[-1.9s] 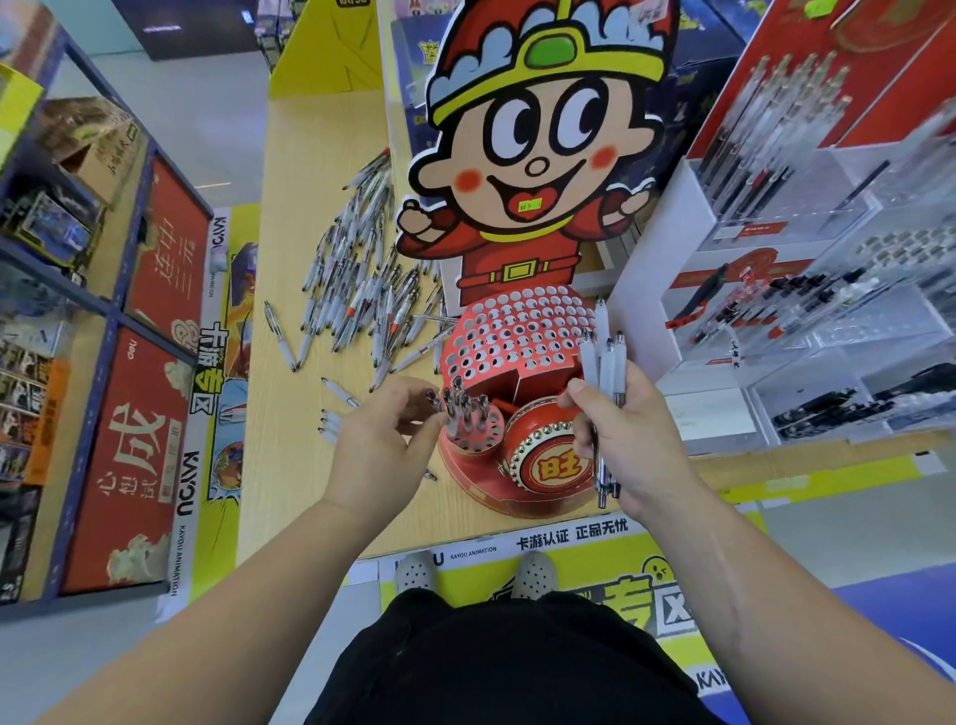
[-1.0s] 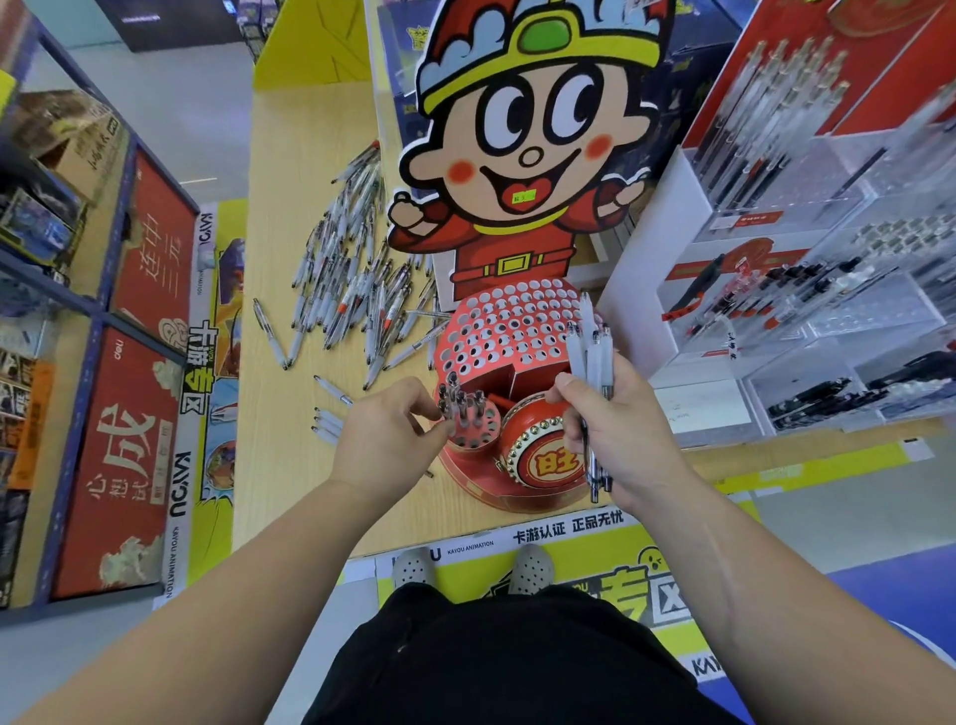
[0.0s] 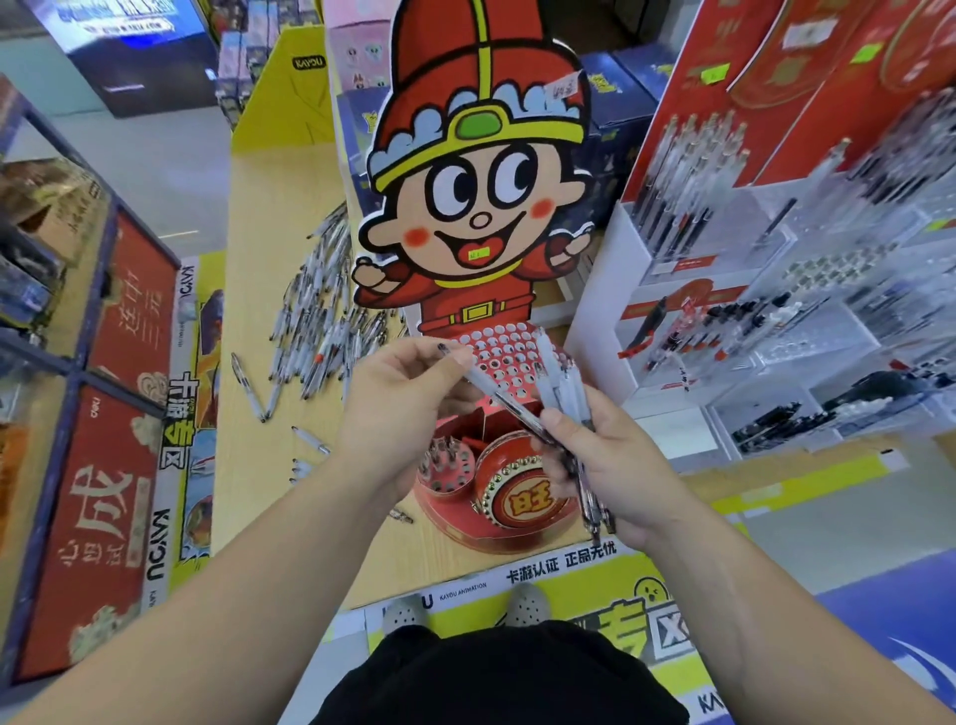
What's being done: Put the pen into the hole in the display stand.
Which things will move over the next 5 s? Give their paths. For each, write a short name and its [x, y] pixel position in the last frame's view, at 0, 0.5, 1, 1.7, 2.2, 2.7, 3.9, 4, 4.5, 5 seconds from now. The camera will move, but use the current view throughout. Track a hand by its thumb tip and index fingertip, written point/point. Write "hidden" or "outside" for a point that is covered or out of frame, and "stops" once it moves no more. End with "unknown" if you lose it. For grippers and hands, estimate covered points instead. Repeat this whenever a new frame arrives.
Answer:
small bunch of white gel pens: [574, 428] [586, 394] [571, 399] [589, 428] [565, 421] [561, 418] [557, 428] [555, 428] [558, 430] [545, 420]
white gel pen: [500, 398] [500, 422] [481, 376] [428, 369] [435, 422] [436, 418] [442, 423] [436, 423] [434, 440] hidden
left hand: [463, 358]/[463, 362] [485, 437]/[492, 416] [477, 380]/[484, 358] [420, 345]/[429, 334] [422, 413]/[428, 394] [430, 403]/[435, 390] [430, 408]/[433, 388] [429, 411]/[434, 391] [434, 417]/[439, 408] [471, 358]/[472, 360]
right hand: [540, 409]/[530, 399] [552, 381]/[556, 364] [535, 381]/[539, 370] [558, 414]/[558, 409] [535, 408]/[533, 400] [532, 408]/[531, 398] [527, 415]/[527, 401] [526, 416]/[526, 401] [528, 417]/[530, 403] [507, 408]/[503, 389]

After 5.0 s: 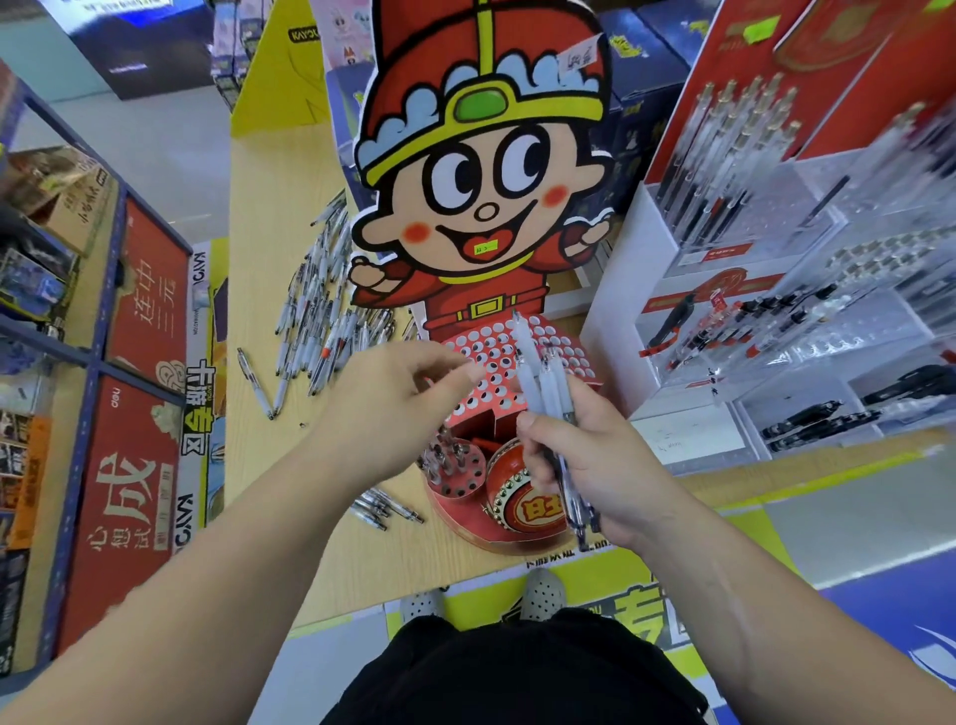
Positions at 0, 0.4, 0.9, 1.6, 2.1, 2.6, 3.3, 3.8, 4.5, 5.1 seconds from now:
small bunch of white gel pens: [559, 431] [585, 427] [627, 406] [574, 398] [600, 417] [604, 437] [612, 442] [598, 449] [580, 467] [651, 441]
white gel pen: hidden [546, 414] [534, 418] [526, 437] [465, 403] [458, 427] [462, 441] [459, 446] hidden hidden
left hand: [477, 367]/[479, 367] [527, 371]/[518, 405] [495, 431]/[501, 429] [509, 418]/[527, 381] [456, 374]/[463, 375] [457, 402]/[455, 393] [459, 411]/[458, 417] [460, 425]/[457, 413] [526, 382]/[532, 402] [498, 412]/[504, 402]
right hand: [518, 417]/[513, 397] [543, 413]/[533, 398] [587, 388]/[581, 365] [523, 393]/[535, 378] [555, 404]/[562, 395] [562, 420]/[565, 411] [573, 425]/[572, 420] [559, 430]/[561, 422] [537, 429]/[537, 444] [607, 409]/[599, 414]

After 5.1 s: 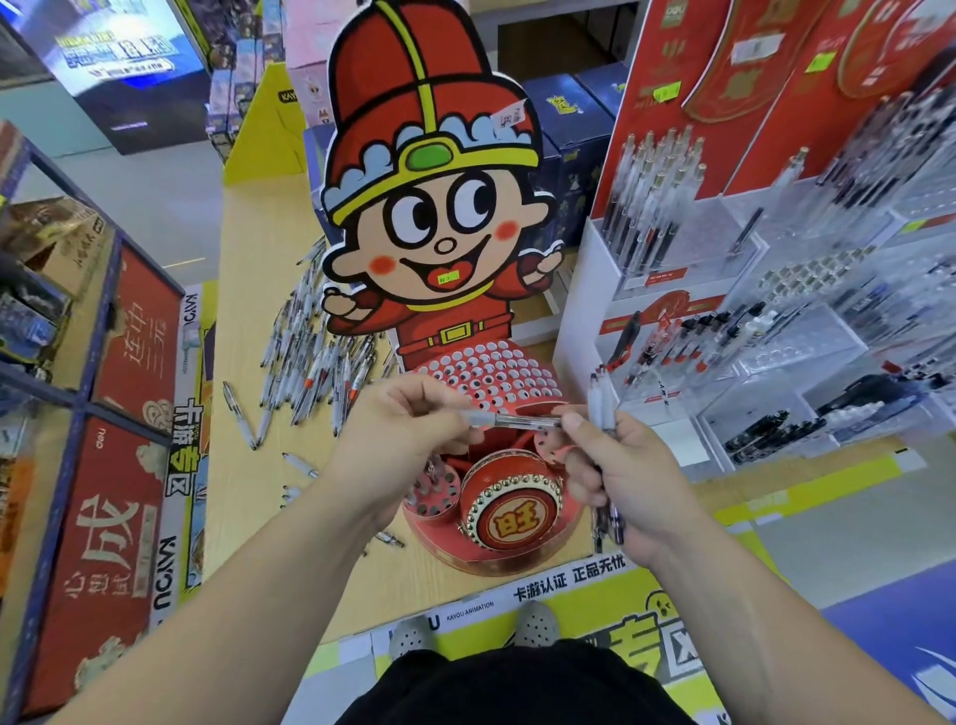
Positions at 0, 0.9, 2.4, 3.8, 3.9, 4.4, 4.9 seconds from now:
small bunch of white gel pens: [603, 448] [555, 433] [585, 472] [558, 477] [541, 485] hidden hidden
white gel pen: [511, 422] [449, 452] [438, 452] hidden hidden hidden hidden
white gel pen: hidden hidden hidden hidden hidden [467, 436] [472, 462]
white gel pen: hidden hidden hidden hidden hidden [568, 472] [551, 437]
left hand: [461, 425]/[464, 416] [453, 425]/[458, 387] [438, 437]/[435, 424] [480, 429]/[471, 414] [492, 427]/[500, 428] [413, 405]/[417, 407] [507, 478]/[507, 462]
right hand: [563, 421]/[555, 425] [516, 414]/[503, 394] [545, 443]/[533, 437] [537, 433]/[508, 433] [517, 438]/[493, 438] [521, 461]/[514, 465] [498, 450]/[511, 464]

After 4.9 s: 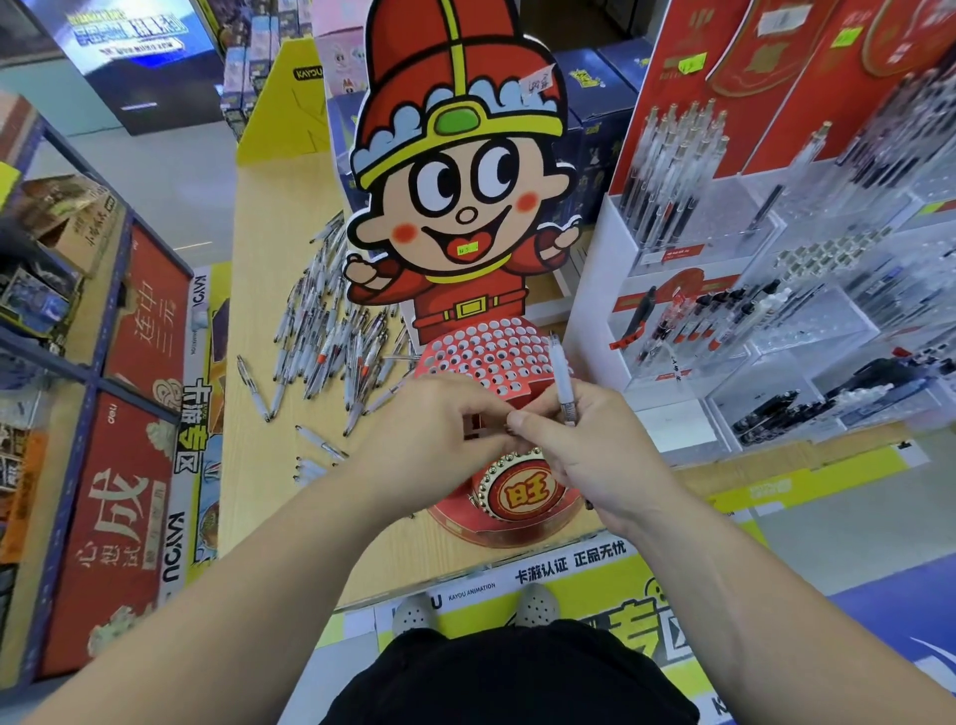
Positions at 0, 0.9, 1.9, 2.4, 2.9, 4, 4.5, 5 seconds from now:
white gel pen: [490, 426] [411, 445] [423, 445] [421, 451] [425, 455] hidden hidden hidden
white gel pen: [568, 404] [520, 434] [531, 439] [514, 442] [516, 466] [462, 460] [445, 461] [440, 458]
left hand: [524, 441]/[524, 426] [421, 451]/[407, 447] [428, 443]/[422, 437] [430, 450]/[423, 435] [425, 453]/[420, 451] [419, 459]/[411, 420] [413, 446]/[409, 422] [420, 449]/[412, 424]
right hand: [515, 416]/[528, 428] [520, 423]/[495, 417] [532, 448]/[525, 426] [519, 451]/[515, 437] [533, 474]/[529, 462] [471, 462]/[464, 451] [442, 475]/[441, 454] [431, 461]/[433, 446]

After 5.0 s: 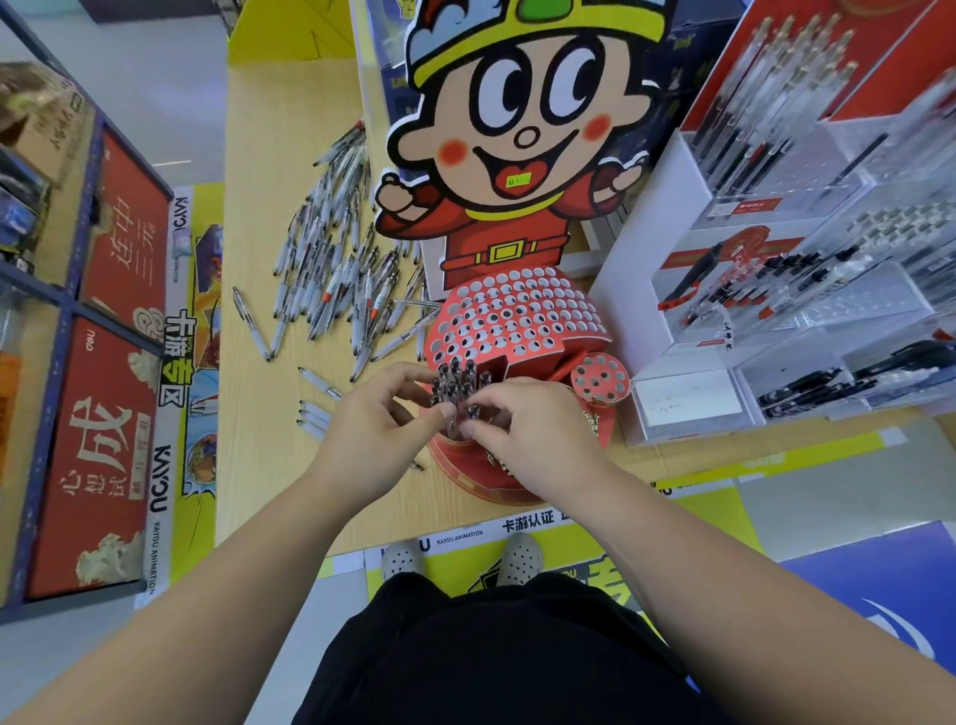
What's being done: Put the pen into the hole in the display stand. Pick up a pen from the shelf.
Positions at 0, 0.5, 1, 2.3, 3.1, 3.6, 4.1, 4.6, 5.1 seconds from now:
large bunch of white gel pens: [345, 284] [345, 284] [345, 284] [345, 284] [345, 283] [352, 291] [347, 323] [332, 334] [349, 356]
left hand: [447, 403]/[439, 376] [448, 399]/[442, 380] [446, 402]/[437, 382] [239, 340]/[234, 306] [325, 282]/[306, 262] [325, 289]/[325, 254] [322, 341]/[322, 309] [291, 314]/[305, 273] [317, 363]/[341, 320]
right hand: [459, 418]/[460, 402] [459, 426]/[461, 408] [450, 417]/[461, 412] [331, 443]/[375, 390] [343, 385]/[382, 391] [349, 390]/[388, 396] [342, 386]/[372, 395] [362, 348]/[395, 343] [351, 349]/[396, 331]

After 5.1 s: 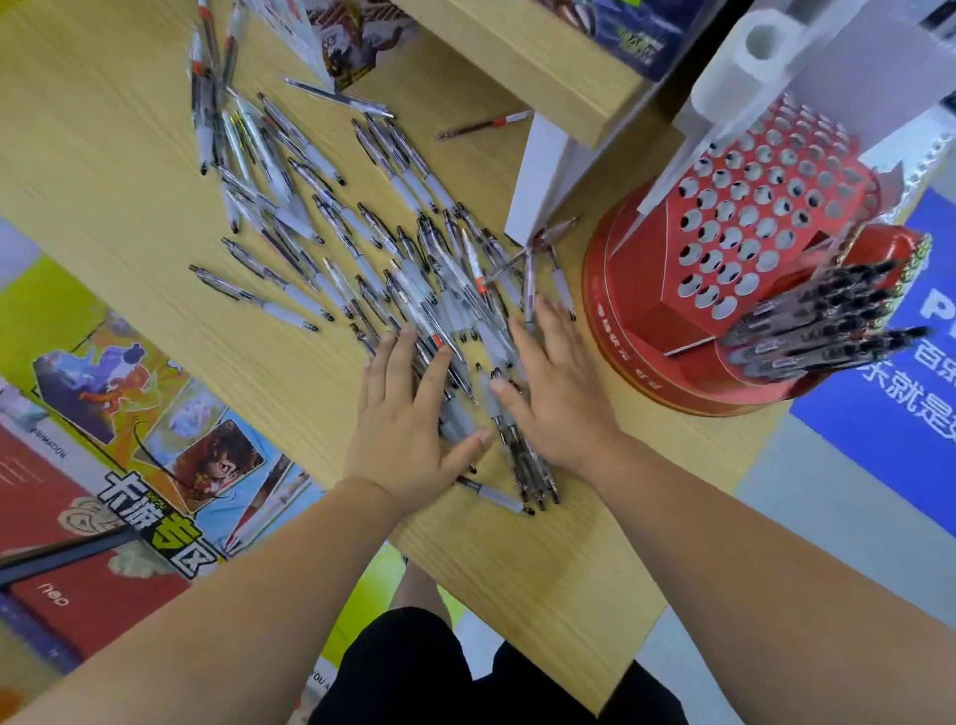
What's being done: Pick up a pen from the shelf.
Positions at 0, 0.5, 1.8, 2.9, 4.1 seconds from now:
large bunch of white gel pens: [466, 381] [478, 405] [494, 402] [495, 377] [497, 345]
left hand: [490, 420]/[443, 349] [479, 472]/[441, 373] [478, 440]/[432, 350] [503, 410]/[489, 350] [486, 388]/[475, 348]
right hand: [496, 373]/[517, 312] [552, 405]/[565, 357] [520, 472]/[570, 388] [514, 428]/[559, 353] [529, 403]/[559, 322]

